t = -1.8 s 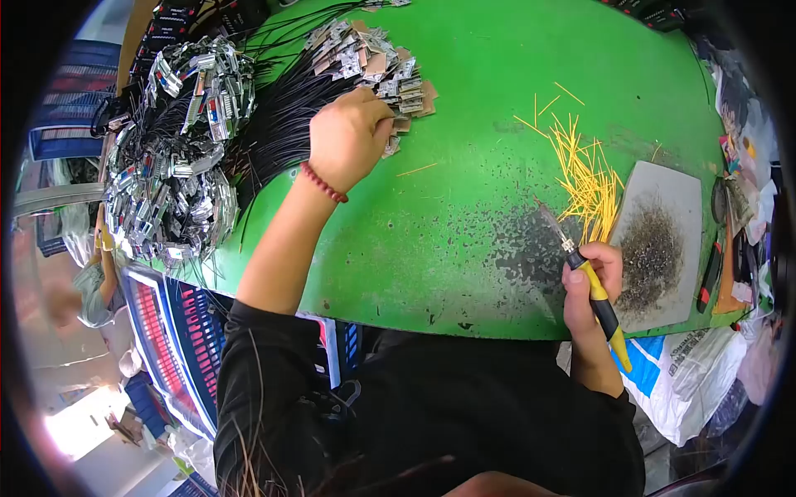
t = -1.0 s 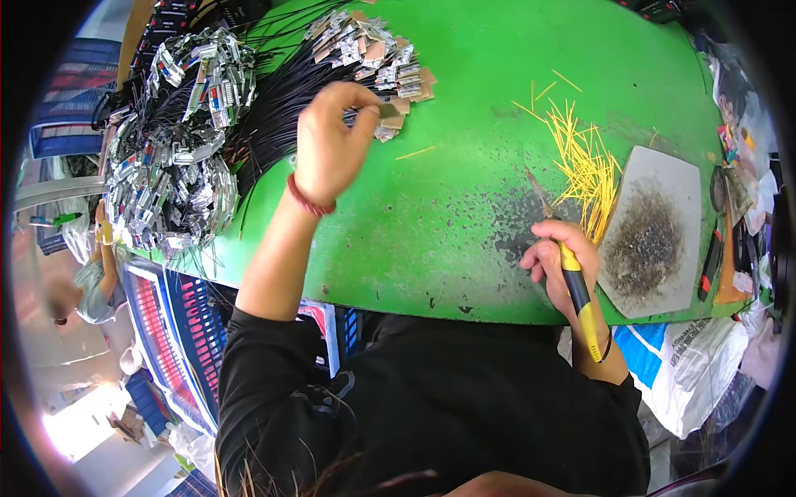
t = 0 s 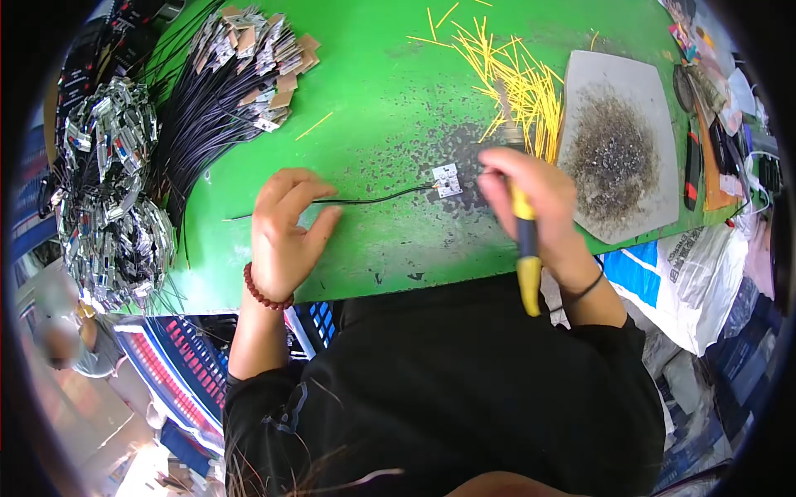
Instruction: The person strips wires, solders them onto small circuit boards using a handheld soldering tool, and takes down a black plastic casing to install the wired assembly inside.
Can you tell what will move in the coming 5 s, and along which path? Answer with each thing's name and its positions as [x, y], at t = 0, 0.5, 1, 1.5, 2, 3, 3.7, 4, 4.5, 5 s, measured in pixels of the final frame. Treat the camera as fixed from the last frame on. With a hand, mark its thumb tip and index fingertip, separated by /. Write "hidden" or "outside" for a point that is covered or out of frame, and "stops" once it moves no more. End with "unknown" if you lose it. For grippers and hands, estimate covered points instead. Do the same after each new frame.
yellow and black soldering iron: [522, 209] [672, 254] [677, 209] [672, 217] [545, 211] [548, 229] [531, 235] [536, 236] [545, 234] [547, 235]
short yellow wire: hidden hidden [441, 99] [408, 142] [395, 147] [421, 204] stops
left hand: [331, 206]/[329, 188] [513, 92]/[511, 86] [429, 101]/[424, 97] [353, 148]/[346, 145] [366, 167]/[359, 169] [398, 213]/[391, 219] [396, 207]/[393, 213] [397, 207]/[392, 212] [381, 153]/[367, 146] [358, 160]/[351, 156]
right hand: [483, 178]/[483, 159] [677, 240]/[673, 205] [665, 182]/[671, 181] [663, 190]/[669, 185] [507, 206]/[526, 175] [520, 221]/[530, 204] [498, 233]/[511, 210] [509, 236]/[524, 213] [517, 230]/[530, 209] [519, 234]/[535, 211]

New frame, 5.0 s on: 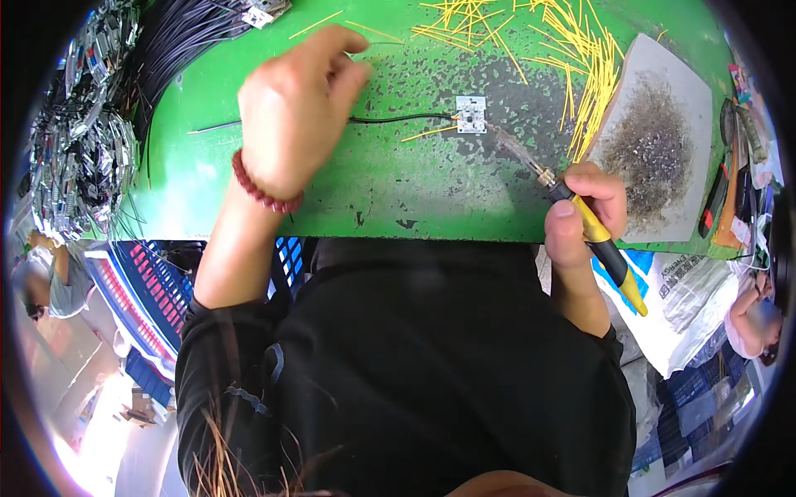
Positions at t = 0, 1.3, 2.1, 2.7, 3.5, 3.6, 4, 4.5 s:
yellow and black soldering iron: [582, 216] [568, 196] [551, 188] hidden hidden hidden [618, 131] [549, 100]
short yellow wire: hidden [449, 129] [428, 140] stops
silver metal antenna assembly with black wires: hidden hidden hidden [422, 23] [461, 50] [443, 29] [432, 21] [235, 85]
left hand: [364, 67]/[356, 60] [428, 131]/[426, 131] [88, 123]/[85, 125] [325, 220]/[343, 198] [348, 171]/[368, 155] [346, 140]/[376, 113] [353, 97]/[386, 70] [231, 126]/[238, 114]
right hand: [551, 206]/[573, 184] [536, 190]/[565, 146] [518, 144]/[519, 114] unknown

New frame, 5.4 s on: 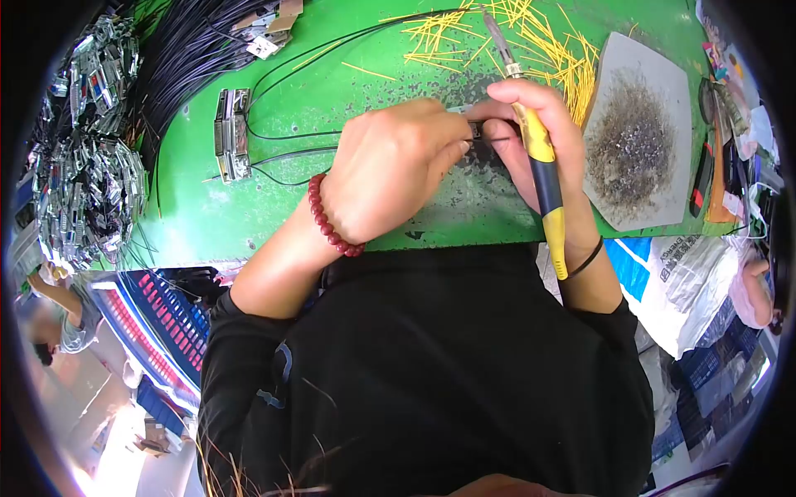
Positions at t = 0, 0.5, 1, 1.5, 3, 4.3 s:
yellow and black soldering iron: [534, 134] [557, 155] [561, 161] [614, 189] [591, 215] [577, 215]
right hand: [491, 126]/[490, 92] [495, 136]/[524, 103] [502, 145]/[526, 111] [601, 178]/[595, 121] [563, 200]/[575, 182] [543, 198]/[563, 184]

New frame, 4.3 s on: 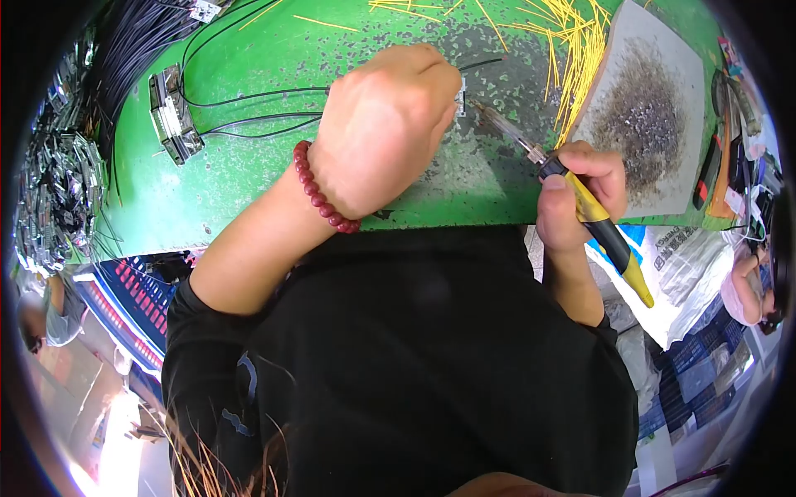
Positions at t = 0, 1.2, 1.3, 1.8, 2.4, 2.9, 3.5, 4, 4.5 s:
yellow and black soldering iron: [581, 201] [585, 201] [594, 196] [542, 93] [600, 168] [595, 163] [590, 167] [586, 200] [574, 193]
left hand: [442, 101]/[440, 96] [440, 96]/[437, 91] [441, 96]/[439, 91] [448, 102]/[443, 92] [446, 102]/[452, 92] [456, 123]/[457, 120] [441, 107]/[437, 103] [441, 100]/[440, 98] [442, 101]/[444, 97]
right hand: [540, 176]/[565, 162] [550, 179]/[579, 160] [560, 176]/[588, 151] [512, 76]/[504, 26] [514, 123]/[581, 88] [513, 131]/[565, 80] [556, 136]/[561, 75] [549, 179]/[570, 158] [530, 174]/[556, 153]

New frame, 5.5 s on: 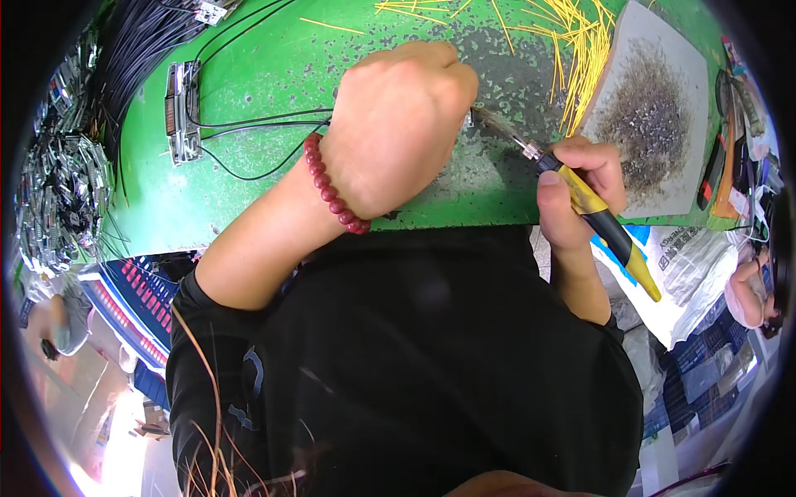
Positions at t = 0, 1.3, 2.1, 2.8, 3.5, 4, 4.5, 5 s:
yellow and black soldering iron: [577, 195] [623, 180] [629, 121] [597, 117] [598, 135] [542, 133] [503, 120] [679, 226]
left hand: [450, 101]/[445, 99] outside [480, 81]/[474, 69] [461, 87]/[458, 94] [453, 99]/[441, 95] [446, 118]/[439, 115] [451, 117]/[453, 113] [451, 114]/[448, 114]
right hand: [534, 174]/[560, 155] [592, 152]/[609, 122] [501, 61]/[593, 0] [487, 85]/[561, 14] [507, 104]/[560, 54] [509, 133]/[483, 96] [477, 115]/[464, 76] [697, 232]/[677, 171]

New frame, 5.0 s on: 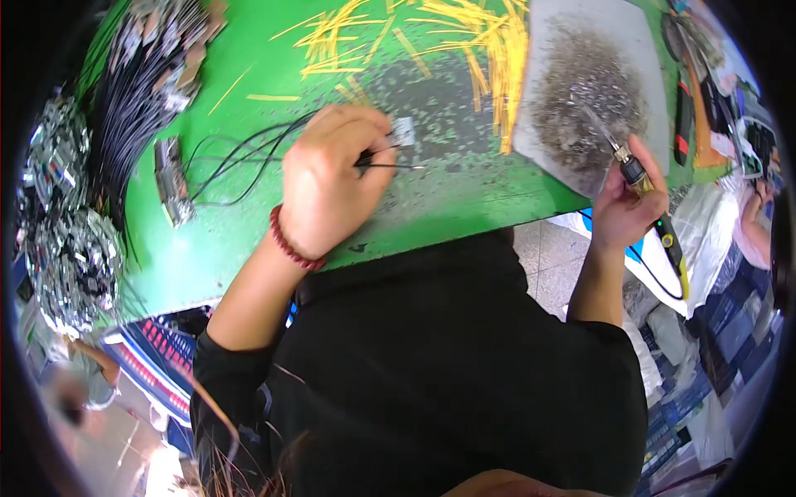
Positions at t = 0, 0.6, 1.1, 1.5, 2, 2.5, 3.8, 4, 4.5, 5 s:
yellow and black soldering iron: [643, 189] [678, 172] [679, 177] [536, 199] [522, 199] [528, 198] [521, 193] [520, 192] [521, 194] [528, 194]
left hand: [383, 149]/[377, 151] [388, 151]/[387, 148] [387, 151]/[380, 150] [384, 147]/[376, 149] [381, 143]/[376, 147] [381, 145]/[377, 146] [378, 135]/[366, 132] stops
right hand: [663, 189]/[628, 133] [665, 135]/[669, 136] [674, 151]/[675, 151] [496, 192]/[514, 170] [479, 190]/[501, 169] [491, 191]/[511, 169] unknown

